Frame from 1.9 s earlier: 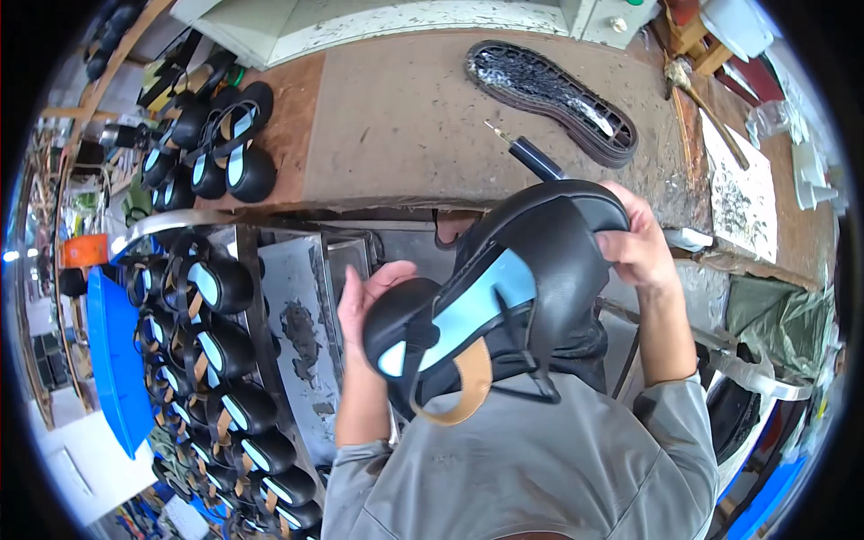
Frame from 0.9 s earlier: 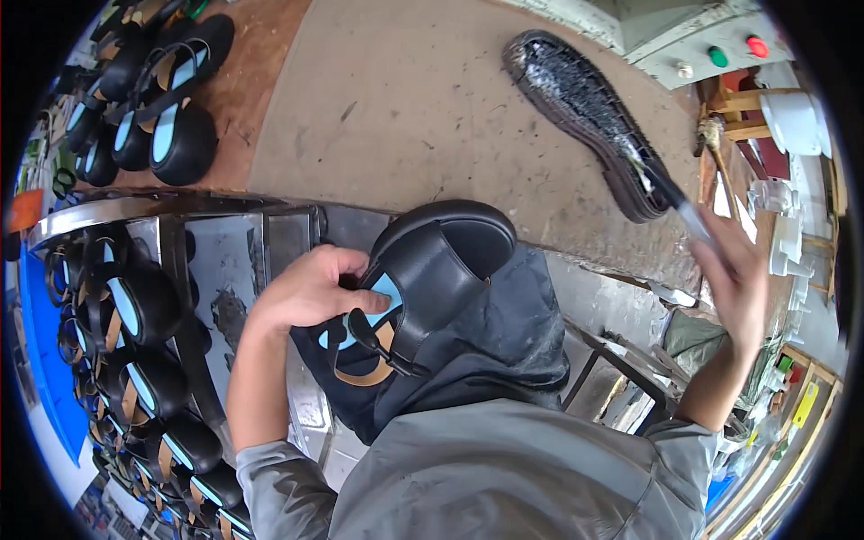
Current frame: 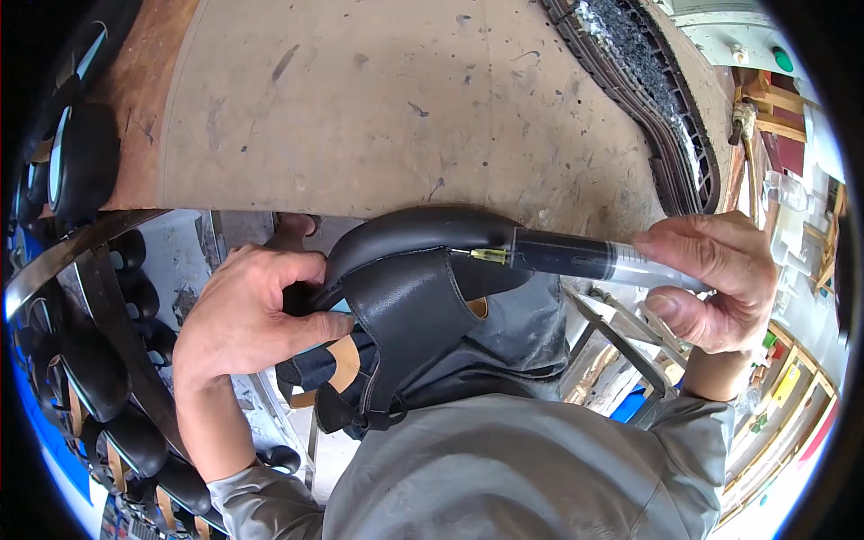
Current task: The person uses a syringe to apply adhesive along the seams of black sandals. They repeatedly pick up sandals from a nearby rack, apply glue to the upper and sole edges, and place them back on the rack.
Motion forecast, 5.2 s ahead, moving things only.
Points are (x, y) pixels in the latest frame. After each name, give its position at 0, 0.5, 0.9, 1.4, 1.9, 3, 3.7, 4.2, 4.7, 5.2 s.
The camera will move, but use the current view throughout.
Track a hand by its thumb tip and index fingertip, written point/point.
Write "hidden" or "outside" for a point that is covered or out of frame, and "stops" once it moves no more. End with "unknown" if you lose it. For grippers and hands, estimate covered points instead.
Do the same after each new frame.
black sandal with light blue insole: (405, 297) (405, 298) (411, 302) (418, 302) (423, 299) (396, 297) (385, 303) (425, 299) (442, 284) (445, 275)
glue syringe: (591, 259) (600, 282) (611, 294) (625, 302) (636, 303) (628, 321) (616, 346) (602, 367) (600, 364) (601, 357)
left hand: (338, 323)/(310, 297) (338, 328)/(314, 300) (343, 334)/(338, 303) (372, 342)/(368, 306) (393, 345)/(392, 321) (403, 362)/(401, 338) (402, 375)/(399, 348) (452, 363)/(480, 321) (469, 346)/(493, 325) (464, 337)/(499, 296)
right hand: (649, 306)/(647, 236) (671, 330)/(684, 273) (676, 342)/(691, 292) (679, 345)/(694, 307) (682, 346)/(693, 312) (672, 357)/(686, 323) (659, 378)/(673, 346) (643, 395)/(654, 364) (635, 399)/(649, 368) (636, 394)/(652, 362)

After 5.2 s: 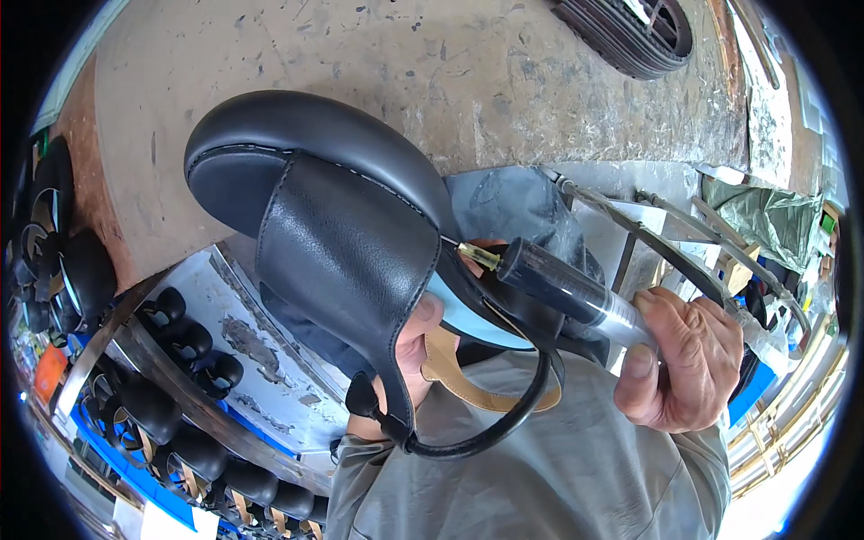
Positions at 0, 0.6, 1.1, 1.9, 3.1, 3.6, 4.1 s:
black sandal with light blue insole: (362, 243) (363, 246) (359, 257) (366, 265) hidden hidden hidden
glue syringe: (574, 293) (573, 308) (576, 334) (729, 244) hidden hidden hidden
left hand: (405, 300)/(435, 244) (412, 297)/(435, 252) (417, 311)/(448, 283) (411, 349)/(439, 300) (269, 384)/(270, 376) (351, 452)/(351, 452) (360, 436)/(356, 433)
right hand: (637, 339)/(654, 291) (636, 355)/(652, 308) (638, 372)/(651, 330) (751, 317)/(712, 260) unknown

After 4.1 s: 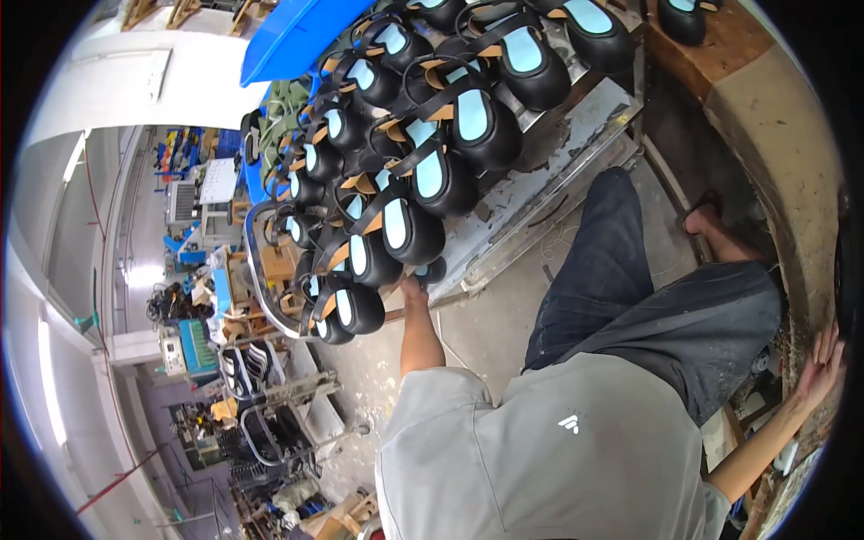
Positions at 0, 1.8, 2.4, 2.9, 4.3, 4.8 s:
glue syringe: hidden hidden (805, 297) (796, 280) (797, 308) (795, 323)
left hand: (409, 267)/(409, 263) (750, 227)/(748, 200) (756, 225)/(749, 199) (764, 219)/(748, 206) (766, 216)/(760, 203) (747, 203)/(755, 201)

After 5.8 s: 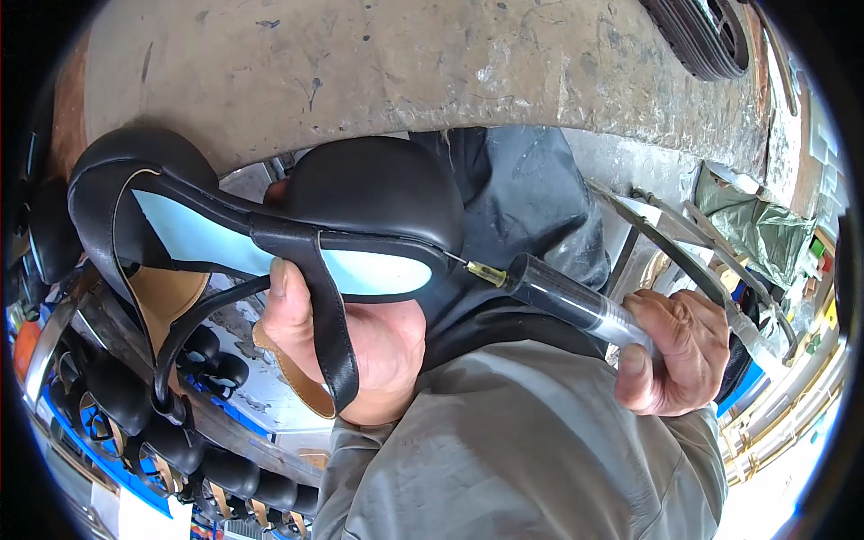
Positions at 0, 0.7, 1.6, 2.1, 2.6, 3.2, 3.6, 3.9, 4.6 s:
glue syringe: (574, 304) (644, 307) (699, 458) (799, 286) hidden (753, 36) (447, 150) (444, 172) (486, 234)
black sandal with light blue insole: (270, 236) (265, 246) (304, 520) (479, 371) (337, 251) (355, 235) (347, 235) stops
left hand: (261, 292)/(281, 185) (270, 295)/(283, 193) (486, 489)/(351, 497) (431, 444)/(435, 360) (367, 298)/(375, 267) (343, 284)/(331, 259) (332, 287)/(317, 257) (331, 289)/(313, 261) (345, 291)/(330, 266)
right hand: (624, 346)/(641, 299) (659, 352)/(635, 272) (532, 516)/(640, 436) (570, 428)/(661, 314) unknown

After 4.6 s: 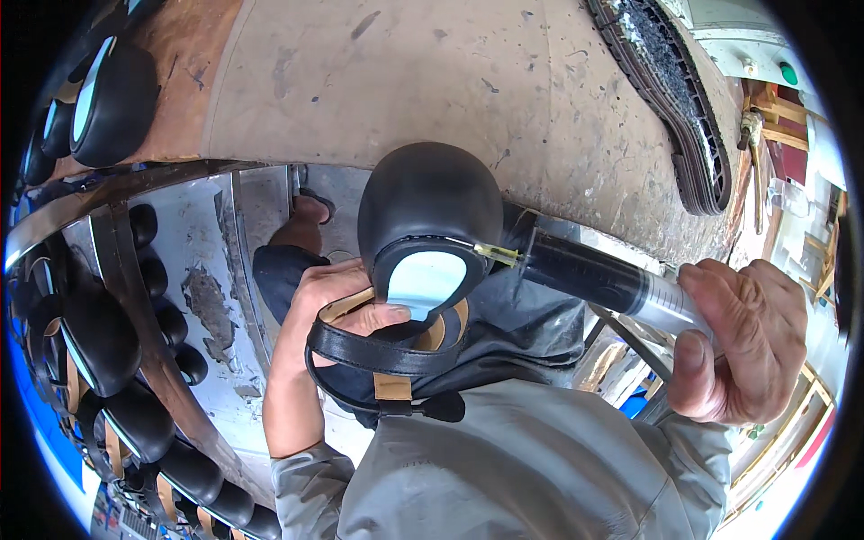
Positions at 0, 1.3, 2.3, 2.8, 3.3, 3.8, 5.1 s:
glue syringe: (607, 281) (618, 289) (750, 406) (682, 99) (713, 143) (588, 273) (573, 315)
black sandal with light blue insole: (421, 270) (419, 269) (498, 373) (428, 310) (427, 248) (419, 269) (410, 273)
left hand: (408, 313)/(394, 288) (445, 333)/(441, 303) (491, 427)/(477, 413) (449, 357)/(448, 324) (444, 285)/(443, 270) (453, 321)/(444, 290) (433, 319)/(419, 302)
right hand: (681, 335)/(697, 275) (676, 343)/(697, 288) (678, 462)/(764, 387) (686, 140)/(702, 103) (727, 195)/(734, 153) (628, 374)/(656, 282) (633, 368)/(653, 317)

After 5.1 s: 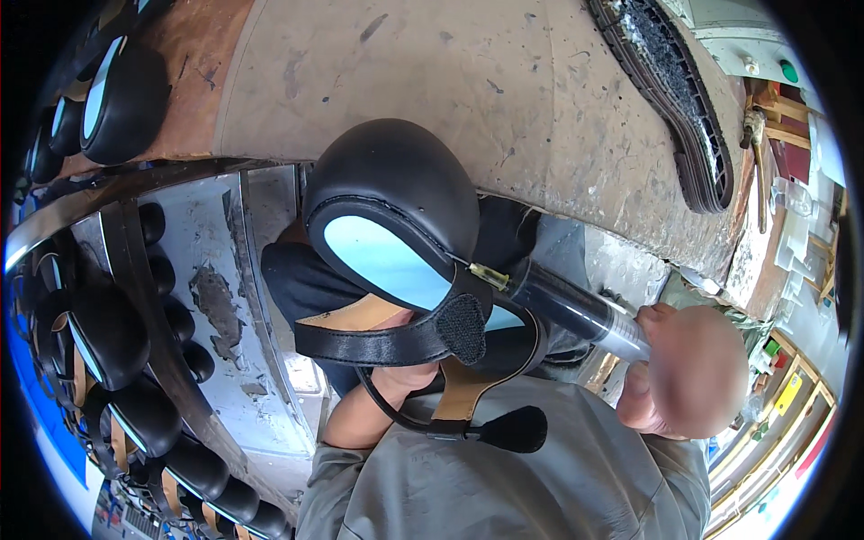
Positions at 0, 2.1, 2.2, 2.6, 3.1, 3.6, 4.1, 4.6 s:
glue syringe: (578, 309) (605, 347) (607, 347) (612, 352) (618, 364) (627, 379) (630, 387) (641, 382)
black sandal with light blue insole: (419, 270) hidden (377, 292) (378, 293) (390, 294) (408, 297) (418, 297) (421, 284)
right hand: (636, 361)/(655, 311) (654, 375)/(670, 340) (656, 376)/(672, 341) (659, 378)/(672, 345) (661, 390)/(674, 362) (664, 404)/(676, 377) (661, 412)/(673, 387) (690, 409)/(695, 375)

